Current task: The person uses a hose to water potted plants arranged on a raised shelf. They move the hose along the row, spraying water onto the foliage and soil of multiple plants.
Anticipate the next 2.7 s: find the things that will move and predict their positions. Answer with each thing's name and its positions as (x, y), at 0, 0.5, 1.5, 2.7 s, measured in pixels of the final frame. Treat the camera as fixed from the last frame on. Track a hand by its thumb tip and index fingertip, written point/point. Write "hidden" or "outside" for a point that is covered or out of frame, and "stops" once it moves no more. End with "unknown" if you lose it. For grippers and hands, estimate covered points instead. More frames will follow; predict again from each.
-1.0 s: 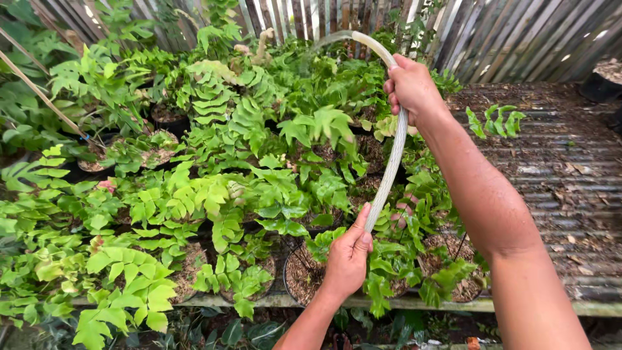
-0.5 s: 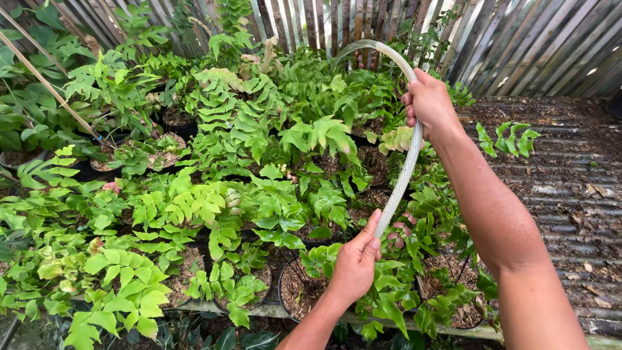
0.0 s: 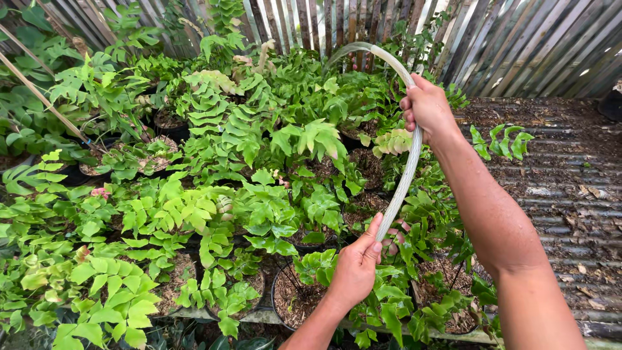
translucent white garden hose: (415, 152) (413, 150) (419, 155) (434, 162)
left hand: (379, 243)/(379, 214) (380, 242)/(378, 212) (382, 244)/(384, 213) (389, 249)/(393, 219)
right hand: (411, 90)/(411, 72) (410, 87)/(414, 70) (416, 92)/(417, 76) (439, 105)/(437, 91)

